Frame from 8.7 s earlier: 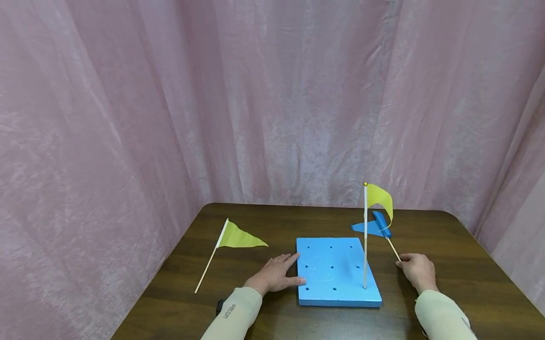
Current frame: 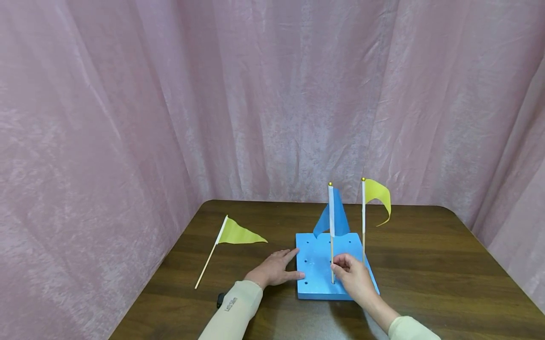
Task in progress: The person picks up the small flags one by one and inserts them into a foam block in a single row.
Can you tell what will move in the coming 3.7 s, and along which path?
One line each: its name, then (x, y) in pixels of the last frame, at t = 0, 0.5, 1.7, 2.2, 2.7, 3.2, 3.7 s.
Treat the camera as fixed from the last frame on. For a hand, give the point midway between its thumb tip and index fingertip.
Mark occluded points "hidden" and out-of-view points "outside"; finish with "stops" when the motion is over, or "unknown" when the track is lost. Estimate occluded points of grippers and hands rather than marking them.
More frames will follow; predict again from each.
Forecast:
right hand: (329, 263) (329, 264) (340, 267) (360, 275) (363, 270) (360, 274) (360, 275)

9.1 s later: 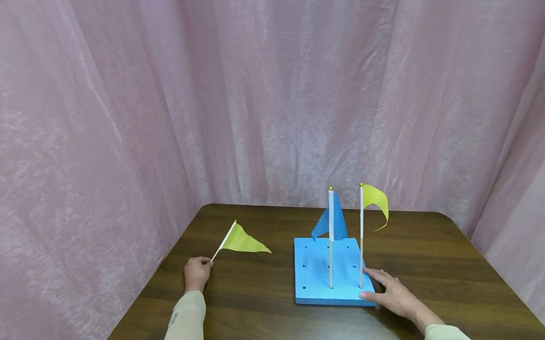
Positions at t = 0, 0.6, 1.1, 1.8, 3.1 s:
yellow pennant flag on a stick: (229, 243) (236, 248) (234, 236) (242, 221) (266, 195)
left hand: (209, 261) (208, 262) (211, 255) (223, 239) (259, 223)

